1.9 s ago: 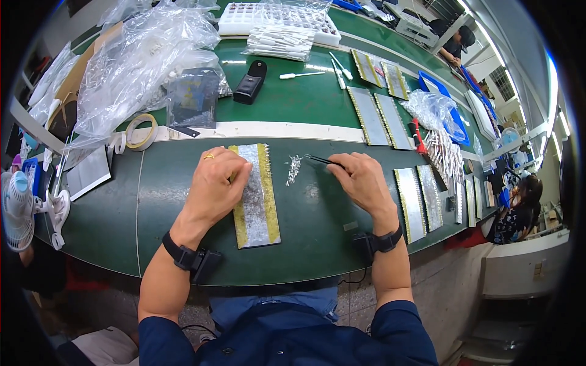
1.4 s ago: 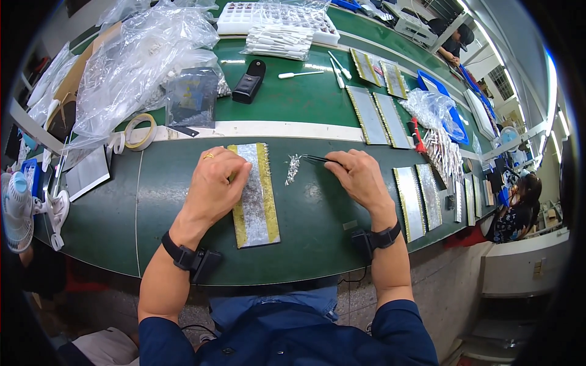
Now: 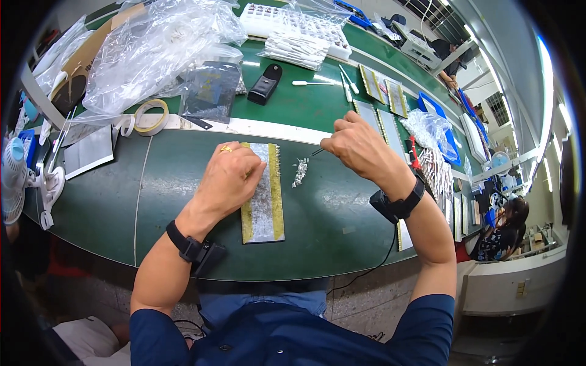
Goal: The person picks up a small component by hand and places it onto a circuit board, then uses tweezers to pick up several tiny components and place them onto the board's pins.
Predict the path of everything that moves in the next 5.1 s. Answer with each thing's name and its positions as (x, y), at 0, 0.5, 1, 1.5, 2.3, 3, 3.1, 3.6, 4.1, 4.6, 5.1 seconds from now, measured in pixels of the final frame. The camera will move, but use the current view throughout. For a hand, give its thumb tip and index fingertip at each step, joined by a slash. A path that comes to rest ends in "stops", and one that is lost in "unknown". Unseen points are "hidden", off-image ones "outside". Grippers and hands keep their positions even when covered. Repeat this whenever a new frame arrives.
black tweezers: (320, 151) (317, 152) (323, 154) (301, 180) (294, 186) (293, 189) (292, 189) (290, 186) (291, 187) (291, 187) (326, 172)
left hand: (262, 165)/(252, 174) (263, 166)/(257, 172) (265, 166)/(258, 172) (263, 168)/(258, 172) (266, 170)/(259, 174) (266, 173)/(262, 176) (266, 174)/(263, 177) (269, 187)/(268, 190) (264, 190)/(270, 190) (263, 191)/(267, 192) (264, 176)/(268, 175)
right hand: (336, 147)/(340, 151) (330, 148)/(337, 151) (338, 155)/(343, 157) (315, 191)/(308, 185) (307, 198)/(301, 190) (305, 205)/(301, 197) (305, 205)/(301, 197) (302, 203)/(300, 195) (303, 205)/(299, 194) (304, 205)/(300, 196) (331, 178)/(333, 175)

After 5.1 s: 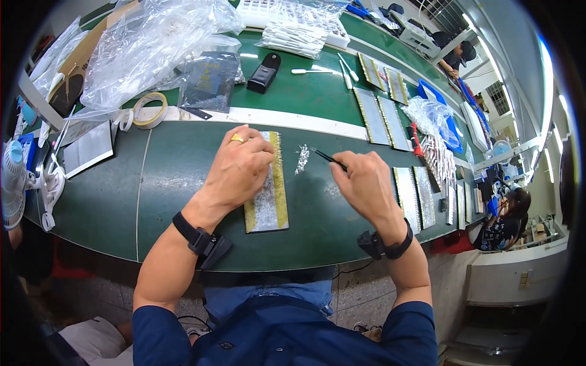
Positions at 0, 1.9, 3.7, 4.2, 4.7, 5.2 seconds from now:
black tweezers: (329, 158) hidden (301, 172) (314, 166) (322, 154) (321, 156)

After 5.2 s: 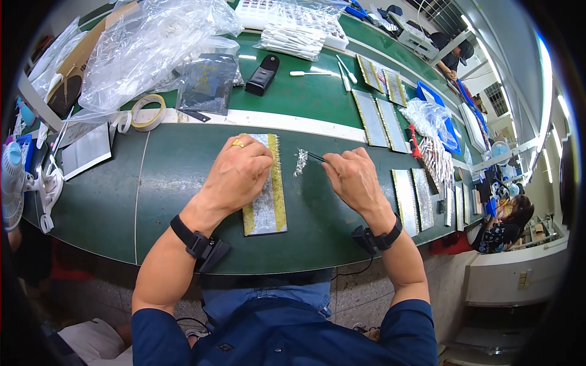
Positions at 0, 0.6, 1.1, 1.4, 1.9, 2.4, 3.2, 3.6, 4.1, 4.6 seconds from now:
black tweezers: (319, 158) (315, 169) (302, 178) (301, 177) (299, 176) (308, 173) (313, 171) (321, 164) (323, 158) (316, 157)
tiny silver component: hidden (292, 165) (284, 178) (282, 176) (280, 172) hidden hidden hidden hidden hidden
right hand: (326, 165)/(327, 160) (323, 170)/(320, 172) (311, 175)/(308, 177) (310, 173)/(307, 176) (308, 172)/(305, 174) (317, 172)/(314, 175) (319, 170)/(316, 175) (328, 166)/(322, 169) (332, 163)/(330, 160) (321, 159)/(321, 154)

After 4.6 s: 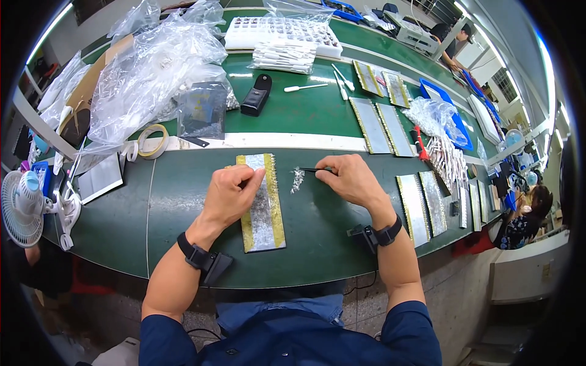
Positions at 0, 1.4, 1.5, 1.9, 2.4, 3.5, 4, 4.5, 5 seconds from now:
black tweezers: (315, 170) (328, 174) (327, 176) (317, 182) (303, 194) (303, 197) (302, 198) (296, 194) (295, 195)
tiny silver component: hidden (311, 170) (310, 171) (299, 180) (282, 193) (284, 196) (283, 196) (278, 195) (277, 194)
right hand: (320, 173)/(321, 167) (336, 179)/(338, 176) (334, 180)/(336, 177) (327, 183)/(327, 178) (314, 198)/(312, 192) (314, 202)/(313, 195) (313, 203)/(313, 197) (312, 197)/(311, 194) (310, 197)/(308, 194)

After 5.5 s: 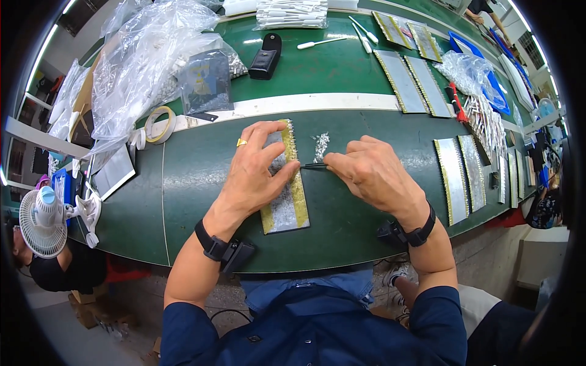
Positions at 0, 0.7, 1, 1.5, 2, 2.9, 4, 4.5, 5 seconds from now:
black tweezers: (332, 153) (350, 137) (347, 136) (349, 133) (348, 133) (342, 125) (358, 118) (361, 127) (358, 131)
left hand: (291, 165)/(275, 159) (283, 154)/(269, 153) (284, 154)/(272, 152) (284, 154)/(272, 153) (286, 155)/(276, 149) (285, 151)/(278, 145) (289, 154)/(285, 154) (284, 155)/(280, 156) (284, 156)/(281, 155)

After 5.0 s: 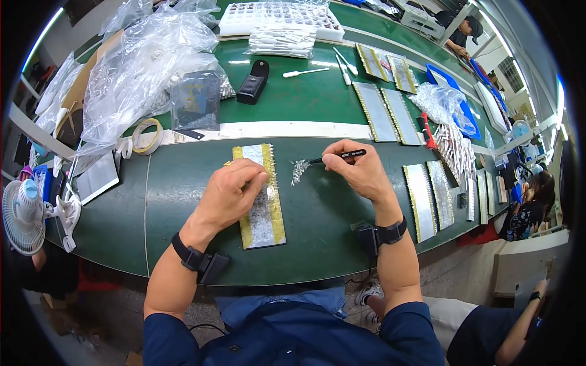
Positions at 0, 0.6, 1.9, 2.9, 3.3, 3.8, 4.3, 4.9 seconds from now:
black tweezers: (333, 157) (333, 157) (315, 193) (300, 203) (327, 171) (335, 166) (331, 170) (309, 197)
tiny silver component: hidden hidden (287, 181) (277, 192) hidden hidden hidden hidden
left hand: (264, 177)/(261, 177) (265, 178)/(261, 178) (264, 177)/(260, 178) (274, 188)/(265, 174) (274, 191)/(265, 177) (271, 183)/(261, 171) (270, 184)/(259, 173) (274, 188)/(263, 175)
right hand: (326, 158)/(325, 155) (327, 157)/(325, 154) (313, 192)/(308, 185) (301, 213)/(293, 206) (321, 177)/(320, 168) (326, 167)/(325, 159) (323, 173)/(321, 165) (306, 202)/(301, 195)

